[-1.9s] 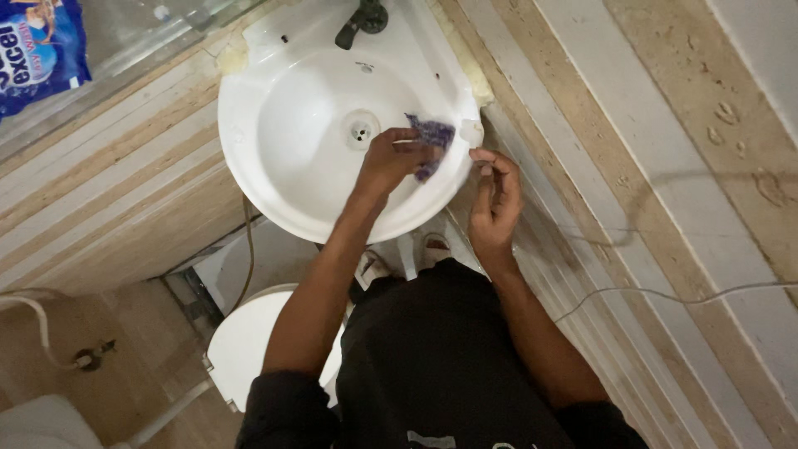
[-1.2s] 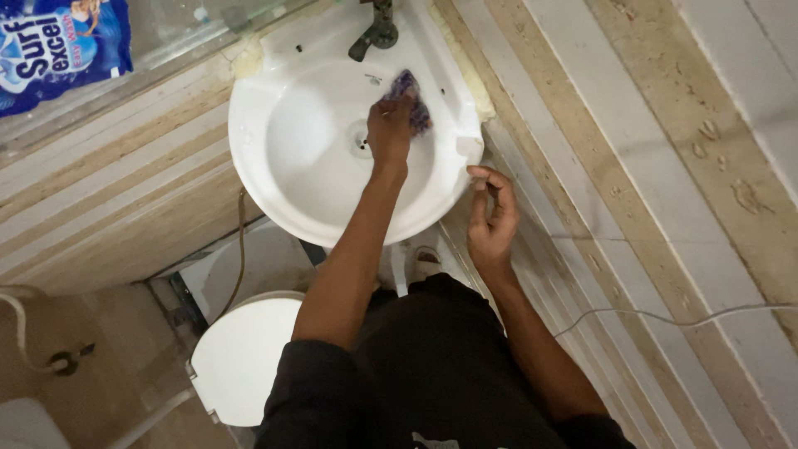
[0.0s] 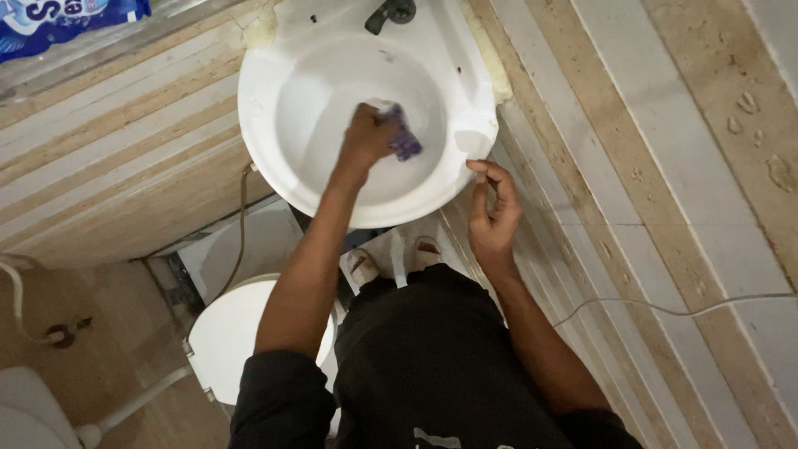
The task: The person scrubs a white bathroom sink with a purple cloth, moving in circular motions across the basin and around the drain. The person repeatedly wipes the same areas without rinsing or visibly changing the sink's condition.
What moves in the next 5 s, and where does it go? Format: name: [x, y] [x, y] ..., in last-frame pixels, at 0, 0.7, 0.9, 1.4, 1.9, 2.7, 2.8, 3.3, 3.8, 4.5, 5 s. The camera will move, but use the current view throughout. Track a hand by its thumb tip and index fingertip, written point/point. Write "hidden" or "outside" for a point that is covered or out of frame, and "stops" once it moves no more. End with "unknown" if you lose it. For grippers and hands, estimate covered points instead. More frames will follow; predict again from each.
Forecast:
purple scrubbing cloth: [399, 132] [377, 67] [402, 71] [409, 172] [304, 148] [388, 176] [399, 165] [417, 97] [352, 74] [318, 96] [373, 183]
left hand: [394, 120]/[384, 118] [375, 68]/[364, 60] [406, 90]/[398, 72] [398, 180]/[404, 167] [315, 163]/[311, 166] [380, 171]/[382, 171] [390, 169]/[394, 158] [418, 100]/[416, 101] [340, 72]/[360, 82] [332, 136]/[336, 100] [367, 177]/[365, 181]
right hand: [482, 181]/[475, 162] [500, 185]/[493, 165] [497, 182]/[492, 162] [480, 184]/[472, 164] [450, 176]/[440, 165] [458, 154]/[449, 141] [458, 149]/[450, 137] [446, 120]/[440, 103] [443, 113]/[432, 99] [439, 118]/[427, 106] [446, 114]/[433, 105]

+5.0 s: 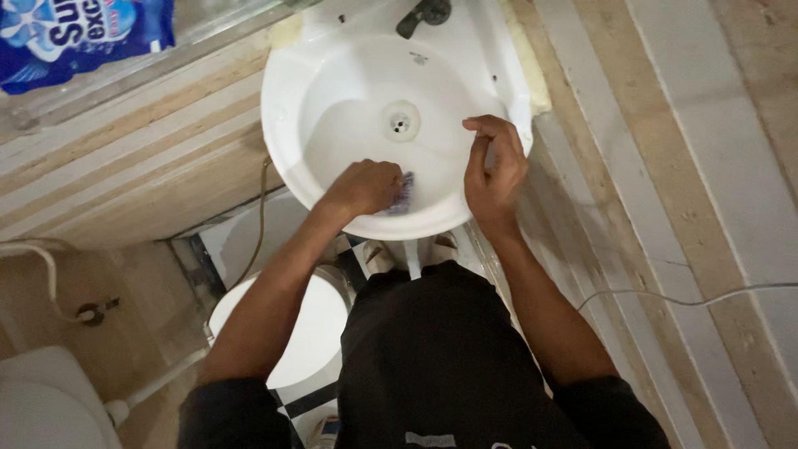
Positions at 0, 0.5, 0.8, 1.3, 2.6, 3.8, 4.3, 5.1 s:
purple scrubbing cloth: [399, 192] [398, 181] [399, 180] [459, 115] [331, 134] [460, 91] [391, 59] [377, 181]
left hand: [394, 186]/[391, 188] [401, 192]/[393, 184] [403, 175]/[391, 180] [447, 131]/[447, 119] [342, 165]/[336, 166] [450, 102]/[453, 90] [420, 100]/[400, 61] [372, 186]/[364, 188]
right hand: [484, 133]/[471, 123] [492, 133]/[480, 121] [493, 131]/[481, 121] [508, 136]/[493, 119] [505, 130]/[490, 116] [521, 126]/[507, 113] [508, 127]/[492, 115] [506, 127]/[488, 111]

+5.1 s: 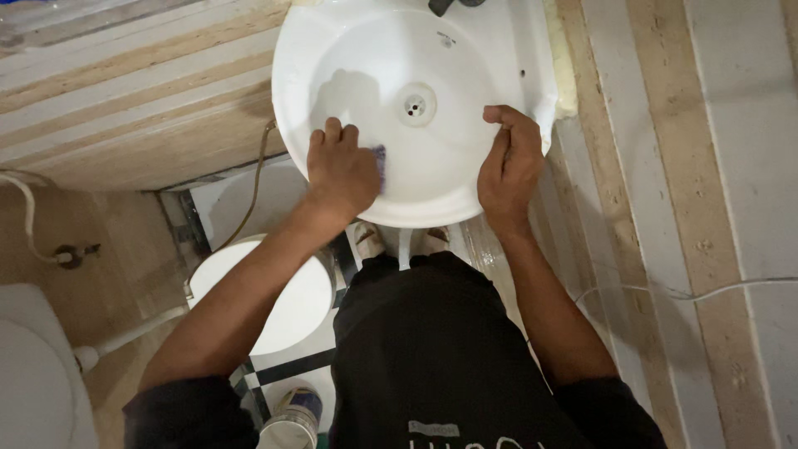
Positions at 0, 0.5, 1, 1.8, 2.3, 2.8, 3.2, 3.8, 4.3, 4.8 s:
purple scrubbing cloth: [372, 167] [456, 162] [467, 74] [357, 42] [317, 112] [374, 192] [468, 189] [511, 148] [502, 96] [460, 49]
left hand: [366, 172]/[357, 173] [460, 149]/[466, 161] [457, 89]/[455, 73] [370, 79]/[359, 34] [299, 136]/[294, 122] [363, 204]/[361, 200] [457, 204]/[468, 201] [502, 179]/[519, 153] [492, 134]/[511, 91] [465, 77]/[458, 40]
right hand: [509, 130]/[493, 111] [510, 134]/[498, 111] [518, 128]/[511, 113] [510, 119]/[505, 107] [507, 127]/[501, 108] [522, 141]/[517, 127] [536, 197]/[537, 181] [532, 187]/[554, 165] [521, 170]/[541, 145] [492, 131]/[504, 94]

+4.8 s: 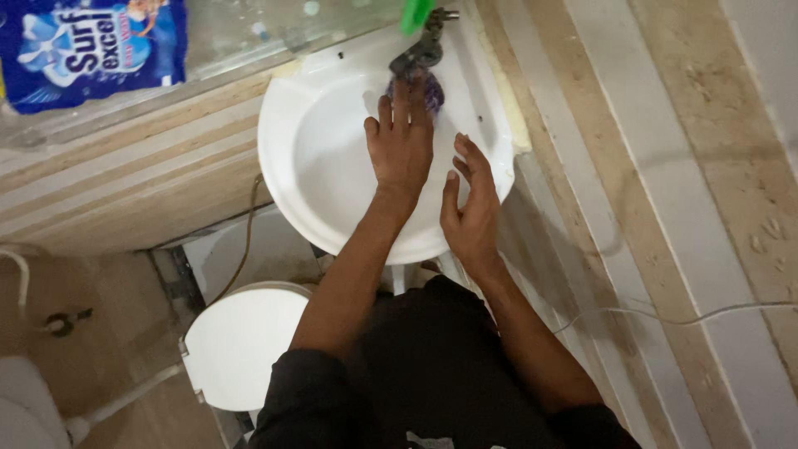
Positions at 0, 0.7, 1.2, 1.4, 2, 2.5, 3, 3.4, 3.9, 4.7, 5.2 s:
purple scrubbing cloth: [416, 94] [371, 81] [299, 123] [291, 151] [299, 195] [309, 240] [390, 246] [439, 231] [440, 239] [467, 209] [485, 166]
left hand: [425, 118]/[413, 86] [371, 116]/[363, 71] [300, 156]/[274, 114] [294, 180]/[271, 155] [281, 215]/[275, 201] [302, 276]/[307, 260] [389, 271]/[393, 244] [432, 261]/[444, 224] [436, 260]/[440, 228] [468, 250]/[472, 217] [504, 198]/[492, 165]
right hand: [453, 174]/[459, 141] [434, 167]/[437, 134] [432, 170]/[432, 141] [432, 176]/[425, 155] [440, 203]/[433, 186] [424, 228]/[415, 214] [461, 241]/[455, 224] [493, 252]/[496, 230] [502, 250]/[509, 229] [502, 249]/[514, 229] [497, 255]/[507, 229]

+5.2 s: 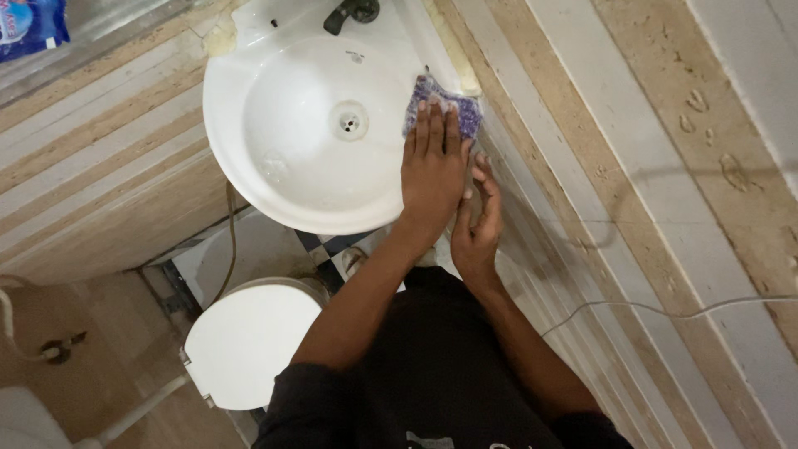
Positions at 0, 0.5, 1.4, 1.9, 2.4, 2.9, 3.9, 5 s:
purple scrubbing cloth: [443, 112] [445, 108] [440, 116] [417, 88] [380, 89] [366, 81] [336, 79] [321, 189]
left hand: [468, 141]/[450, 109] [464, 145]/[446, 107] [451, 159]/[440, 112] [427, 137]/[416, 94] [397, 84]/[373, 83] [393, 105]/[384, 94] [352, 91]/[346, 81] [307, 174]/[303, 171]
right hand: [469, 197]/[473, 169] [471, 193]/[477, 167] [467, 171]/[472, 148] [456, 155]/[457, 131] [437, 148]/[433, 125] [420, 139]/[414, 121] [414, 140]/[404, 125] [412, 142]/[404, 129]

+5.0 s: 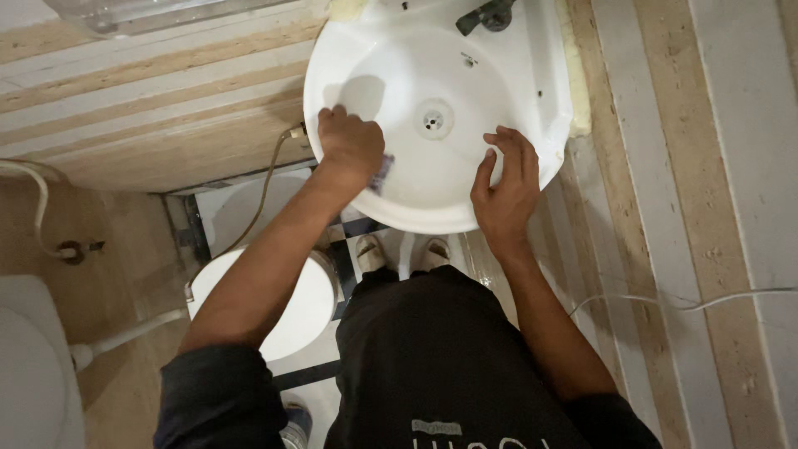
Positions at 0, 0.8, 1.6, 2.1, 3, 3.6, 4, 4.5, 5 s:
purple scrubbing cloth: [377, 168] [446, 185] [394, 122] [485, 167] [439, 74] [415, 74] [401, 143] [450, 171] [413, 173]
left hand: [369, 149]/[365, 145] [453, 185]/[452, 172] [402, 140]/[410, 124] [478, 165]/[482, 153] [448, 100]/[449, 94] [420, 115]/[427, 81] [395, 156]/[396, 149] [439, 172]/[435, 172] [423, 190]/[413, 193]
right hand: [492, 152]/[490, 137] [521, 151]/[519, 130] [523, 150]/[516, 133] [523, 155]/[533, 133] [522, 151]/[528, 132] [523, 148]/[521, 131] [521, 148]/[516, 133] [514, 147]/[509, 133] [515, 144]/[507, 134]

